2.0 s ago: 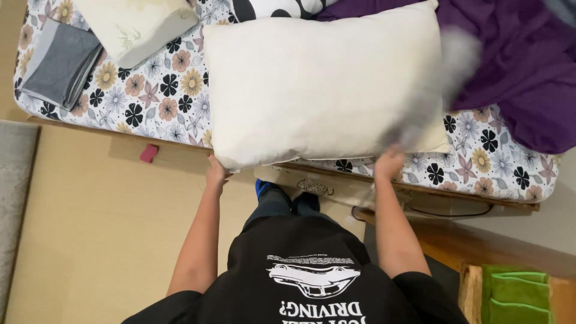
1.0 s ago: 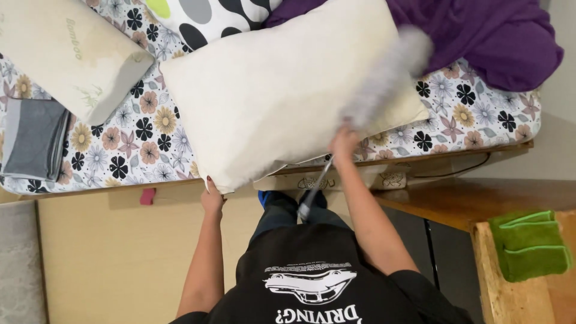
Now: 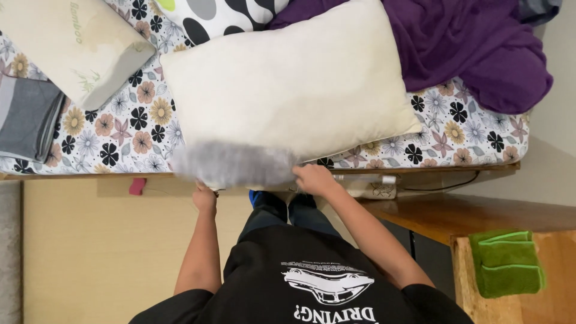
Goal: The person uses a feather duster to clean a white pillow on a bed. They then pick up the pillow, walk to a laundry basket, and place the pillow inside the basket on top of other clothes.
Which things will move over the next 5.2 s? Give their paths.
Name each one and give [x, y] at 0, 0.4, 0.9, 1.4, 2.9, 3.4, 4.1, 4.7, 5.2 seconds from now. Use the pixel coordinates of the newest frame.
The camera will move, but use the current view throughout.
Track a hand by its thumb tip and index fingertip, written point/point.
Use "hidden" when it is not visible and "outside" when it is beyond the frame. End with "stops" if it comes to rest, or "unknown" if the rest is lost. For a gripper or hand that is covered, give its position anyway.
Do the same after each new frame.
gray feather duster: [245, 167] [426, 98] [252, 181] [331, 96] [320, 39] [400, 85] [385, 90] [280, 97] [233, 84]
left hand: [197, 177]/[212, 184] [195, 176]/[213, 188] [196, 176]/[213, 184] [197, 176]/[213, 186] [208, 193]/[214, 193] [210, 195]/[215, 196] [207, 195]/[210, 196] [208, 195]/[211, 196] [204, 125]/[178, 112]
right hand: [300, 179]/[298, 175] [392, 133]/[385, 143] [305, 185]/[304, 181] [317, 150]/[320, 161] [303, 94]/[301, 99] [381, 138]/[382, 141] [380, 139]/[377, 149] [323, 137]/[321, 137] [255, 121]/[264, 141]

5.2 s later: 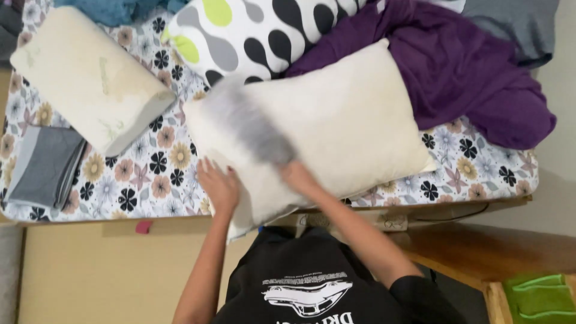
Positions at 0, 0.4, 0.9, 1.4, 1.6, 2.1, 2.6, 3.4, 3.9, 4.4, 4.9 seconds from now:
white pillow: [306, 135] [301, 136] [309, 134] [310, 136] [317, 135] [307, 167] [158, 252] outside outside outside outside
gray feather duster: [254, 128] [345, 104] [474, 114] [455, 119] [455, 119] [455, 119] [455, 119] hidden hidden hidden hidden
left hand: [228, 168]/[204, 157] [261, 174]/[233, 158] [292, 125]/[272, 106] [318, 87]/[297, 77] [324, 86]/[298, 84] [317, 125]/[298, 125] [74, 268]/[74, 265] outside outside outside outside
right hand: [277, 163]/[285, 181] [361, 133]/[362, 155] [443, 144]/[446, 149] [376, 184]/[391, 183] [349, 182]/[353, 183] [351, 194]/[329, 193] [235, 229]/[223, 228] [27, 306]/[50, 301] outside outside outside

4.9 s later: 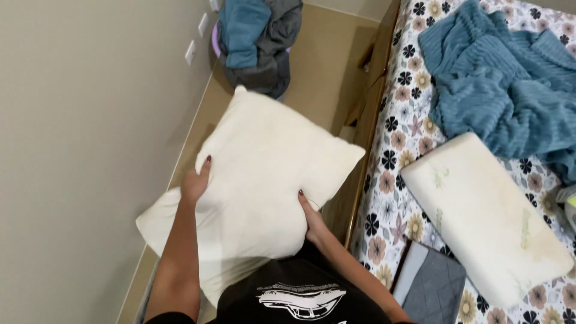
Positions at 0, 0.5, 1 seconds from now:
white pillow: [252, 189] [311, 81] [336, 37]
left hand: [209, 159]/[202, 165] [252, 91]/[251, 86] [255, 69]/[256, 76]
right hand: [301, 189]/[294, 195] [309, 89]/[306, 96] [328, 21]/[332, 31]

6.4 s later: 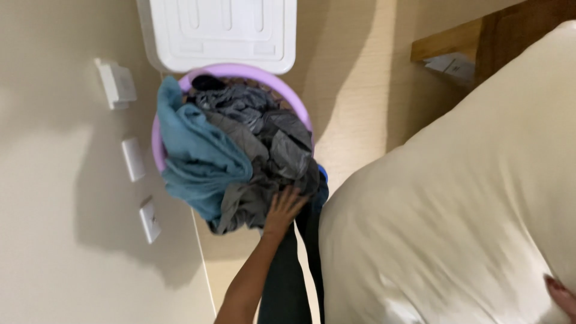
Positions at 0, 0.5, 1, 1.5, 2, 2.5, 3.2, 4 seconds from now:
white pillow: hidden hidden [483, 199] [472, 100] outside outside outside [160, 25]
gray clothes: [268, 167] [258, 155] [269, 161] [264, 174] [258, 188] [252, 203] stops
left hand: [283, 209]/[298, 193] [264, 187]/[276, 169] [287, 200]/[289, 184] [199, 225]/[233, 210] [85, 217]/[116, 184] [192, 143]/[199, 151] [128, 159]/[143, 157] [190, 203]/[192, 197]

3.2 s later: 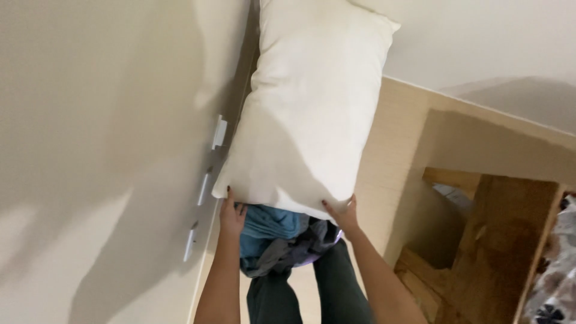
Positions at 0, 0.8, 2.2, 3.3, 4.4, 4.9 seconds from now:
white pillow: [306, 108] [301, 125] [301, 125] hidden hidden hidden
left hand: [229, 189]/[230, 188] [247, 234]/[247, 229] outside outside outside outside
right hand: [323, 202]/[351, 190] [303, 241]/[311, 236] outside outside outside outside

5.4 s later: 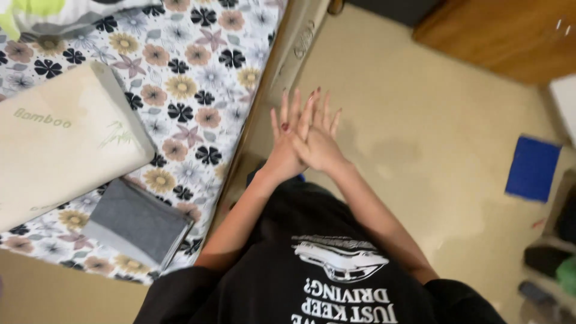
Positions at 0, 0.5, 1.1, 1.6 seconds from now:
pillow with black, gray and lime pattern: [59, 14] [59, 14] outside outside
left hand: [323, 149]/[308, 98] [180, 29]/[126, 26] outside outside
right hand: [289, 132]/[300, 100] [271, 20]/outside outside outside

